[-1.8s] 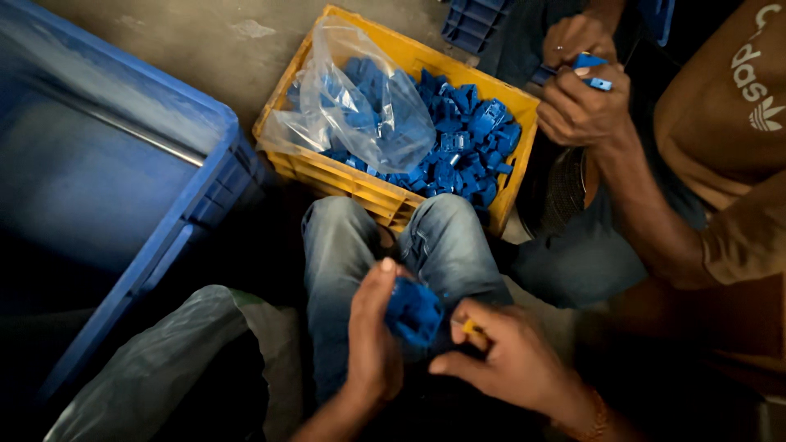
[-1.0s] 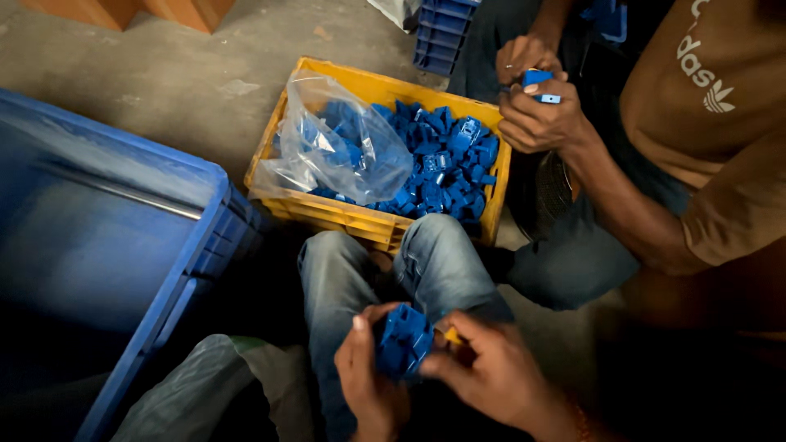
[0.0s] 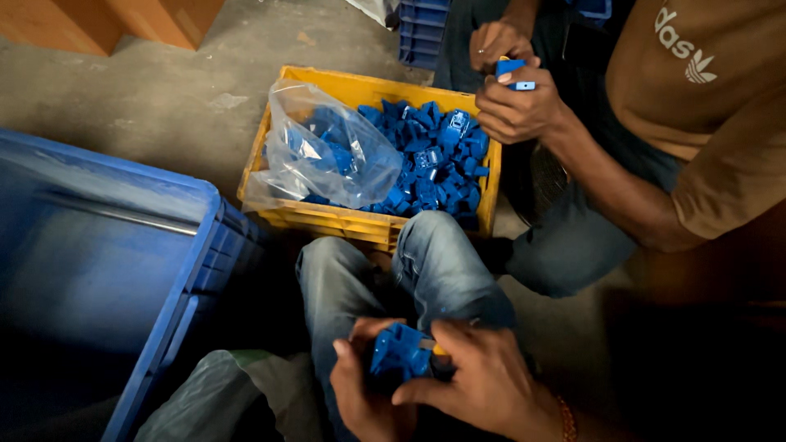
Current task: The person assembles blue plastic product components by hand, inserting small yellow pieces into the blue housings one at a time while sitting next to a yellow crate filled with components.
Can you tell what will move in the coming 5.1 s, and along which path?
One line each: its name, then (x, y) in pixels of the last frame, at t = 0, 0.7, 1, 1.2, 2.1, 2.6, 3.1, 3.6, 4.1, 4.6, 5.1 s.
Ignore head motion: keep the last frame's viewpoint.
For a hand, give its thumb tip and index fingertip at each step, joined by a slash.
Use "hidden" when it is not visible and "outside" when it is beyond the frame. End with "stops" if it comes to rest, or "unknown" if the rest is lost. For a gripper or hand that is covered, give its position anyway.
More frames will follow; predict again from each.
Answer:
blue plastic housing: (400, 352) (403, 347) (405, 360) (412, 367) (413, 371) (408, 361) (409, 363) (412, 383) (416, 363) (394, 353) (391, 354)
yellow utility knife: (440, 350) (442, 345) (443, 343) (440, 342) (441, 367) (472, 370) (446, 377) (466, 347) (465, 335) (456, 344) (420, 340)
left hand: (349, 354)/(381, 324) (383, 315)/(404, 313) (388, 320)/(409, 328) (399, 327)/(414, 339) (405, 330)/(411, 343) (397, 325)/(402, 335) (395, 325)/(407, 333) (416, 342)/(407, 353) (360, 312)/(405, 307) (397, 328)/(397, 315) (387, 324)/(401, 331)
right hand: (397, 398)/(443, 350) (444, 345)/(444, 348) (417, 410)/(437, 344) (404, 417)/(437, 346) (404, 421)/(438, 365) (403, 404)/(450, 382) (405, 404)/(445, 375) (435, 358)/(433, 351) (434, 348)/(427, 331) (421, 365)/(424, 353) (397, 389)/(414, 339)

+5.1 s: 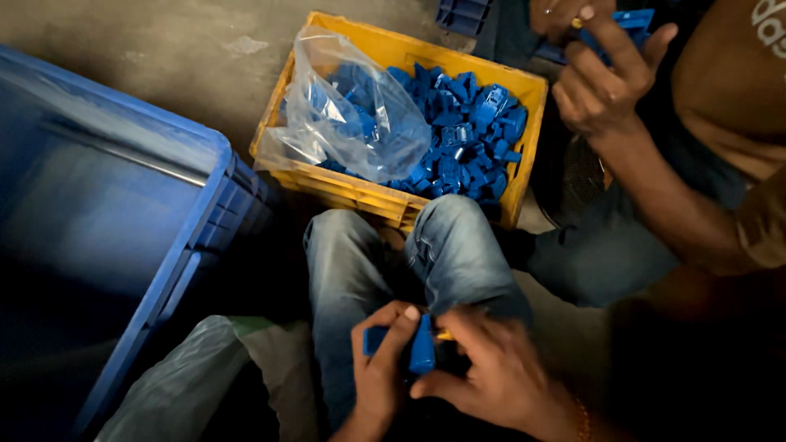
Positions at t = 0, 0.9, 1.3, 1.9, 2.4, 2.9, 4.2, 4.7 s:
blue plastic housing: (409, 345) (413, 342) (411, 341) (414, 336) (414, 342) (411, 345) (423, 361) (424, 363)
yellow utility knife: (446, 336) (453, 336) (448, 347) (464, 332) (457, 333) (451, 343) (484, 331) (493, 338)
left hand: (408, 313)/(422, 322) (407, 311)/(428, 319) (402, 312)/(428, 316) (415, 311)/(427, 292) (418, 312)/(432, 306) (418, 314)/(434, 309) (424, 304)/(441, 355) (424, 304)/(439, 364)
right hand: (416, 386)/(438, 334) (425, 378)/(442, 343) (416, 378)/(439, 352) (442, 344)/(436, 337) (427, 384)/(450, 330) (425, 411)/(445, 352) (428, 395)/(460, 341) (431, 393)/(468, 356)

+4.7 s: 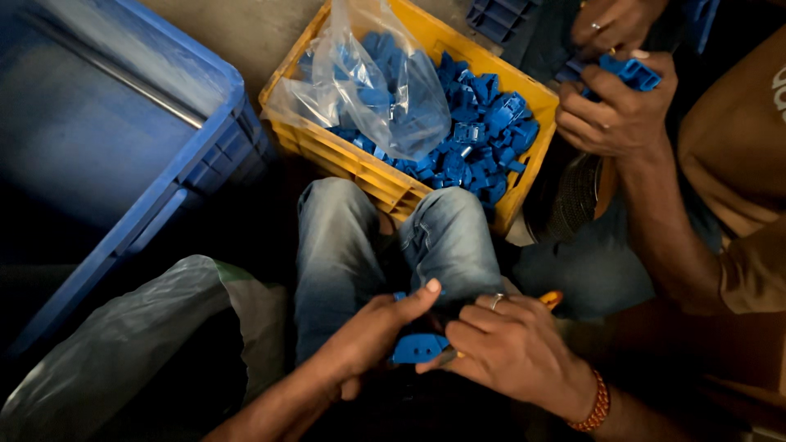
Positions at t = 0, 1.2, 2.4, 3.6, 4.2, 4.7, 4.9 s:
blue plastic housing: (418, 344) (405, 306) (415, 315) (418, 306) (427, 309) (419, 315) (419, 316)
yellow utility knife: (497, 330) (458, 320) hidden hidden (464, 330) hidden hidden
left hand: (431, 285)/(429, 347) (405, 268)/(425, 273) (419, 278)/(436, 284) (405, 256)/(438, 283) (414, 269)/(426, 263) (414, 268)/(426, 282) (417, 268)/(425, 286)
right hand: (424, 373)/(468, 343) (432, 337)/(441, 313) (406, 351)/(436, 319) (406, 346)/(430, 329) (439, 329)/(436, 340) (448, 333)/(443, 317) (444, 331)/(441, 318)

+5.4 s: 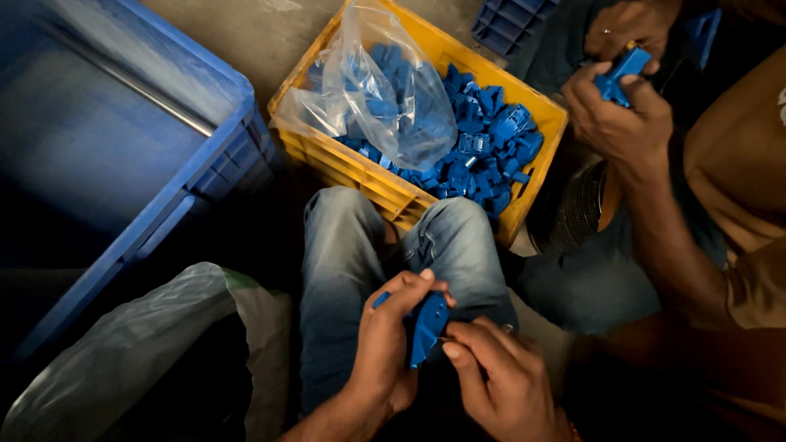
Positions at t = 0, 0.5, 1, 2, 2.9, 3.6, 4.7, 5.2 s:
blue plastic housing: (425, 325) (426, 321) (428, 325) (431, 329) (428, 327) (421, 333) (421, 346) (421, 345)
yellow utility knife: hidden hidden hidden (432, 375) (476, 347) (472, 334) (496, 341) (497, 340)
left hand: (424, 273)/(439, 292) (408, 265)/(434, 286) (407, 264)/(441, 286) (406, 266)/(442, 288) (404, 270)/(438, 291) (413, 273)/(430, 291) (428, 277)/(433, 314) (425, 277)/(429, 313)
right hand: (448, 342)/(448, 328) (447, 341)/(448, 332) (457, 349)/(452, 342) (441, 381)/(432, 388) (447, 362)/(443, 355) (475, 340)/(461, 332) (428, 373)/(467, 351) (433, 370)/(462, 354)

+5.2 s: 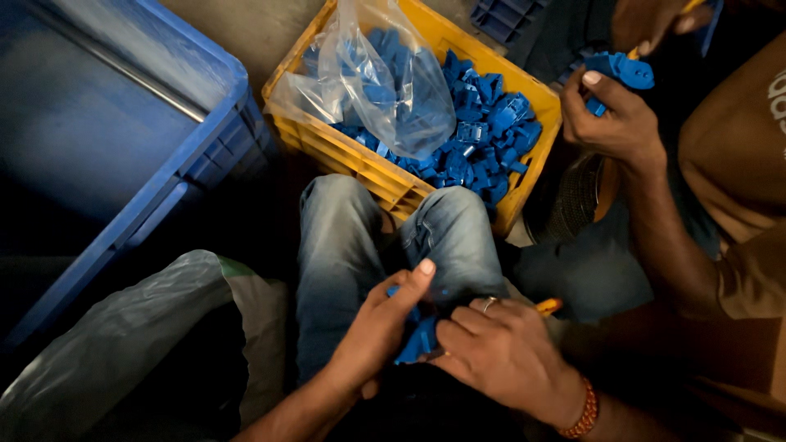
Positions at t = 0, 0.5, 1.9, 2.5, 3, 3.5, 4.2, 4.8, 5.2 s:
blue plastic housing: (416, 335) (411, 320) (424, 308) (423, 305) (418, 305) (416, 302) (412, 298) (383, 267) (380, 279)
yellow utility knife: (494, 330) (491, 342) (463, 310) (461, 312) (455, 316) (461, 322) (468, 330) (441, 327) (443, 324)
left hand: (421, 267)/(424, 303) (398, 250)/(428, 287) (422, 271)/(434, 267) (418, 273)/(428, 273) (410, 270)/(419, 269) (407, 270)/(414, 268) (407, 262)/(416, 275) (362, 233)/(412, 245) (350, 236)/(413, 249)
right hand: (429, 361)/(458, 344) (436, 344)/(439, 330) (416, 347)/(459, 302) (419, 342)/(464, 318) (419, 339)/(455, 321) (420, 330)/(450, 332) (448, 320)/(439, 317) (430, 300)/(413, 288) (434, 293)/(417, 292)

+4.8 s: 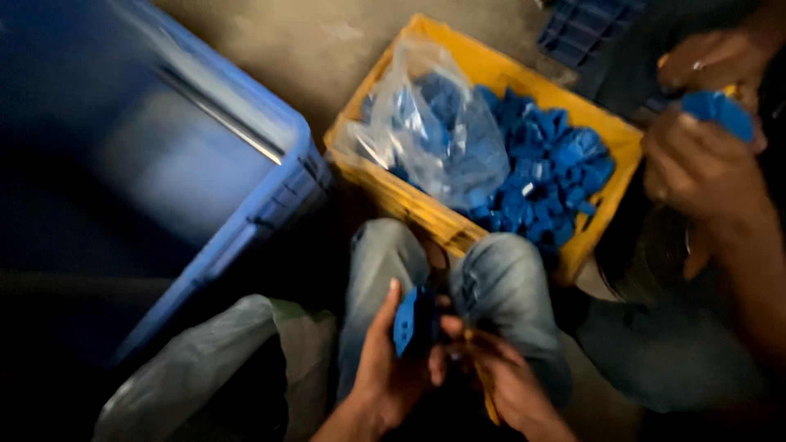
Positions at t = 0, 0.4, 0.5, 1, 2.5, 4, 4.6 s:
blue plastic housing: (411, 322) (407, 336) (402, 344) (417, 348) (458, 378) (451, 385) (451, 388)
yellow utility knife: (483, 378) (486, 375) (488, 384) (507, 369) (552, 357) (525, 396) (525, 401)
left hand: (391, 286)/(443, 298) (377, 292)/(442, 304) (369, 295)/(440, 309) (406, 319)/(438, 331) (459, 338)/(488, 337) (457, 332)/(481, 359) (456, 331)/(478, 367)
right hand: (470, 348)/(454, 333) (476, 340)/(458, 337) (475, 344)/(457, 342) (503, 364)/(483, 350) (517, 358)/(509, 348) (440, 432)/(491, 395) (439, 433)/(490, 398)

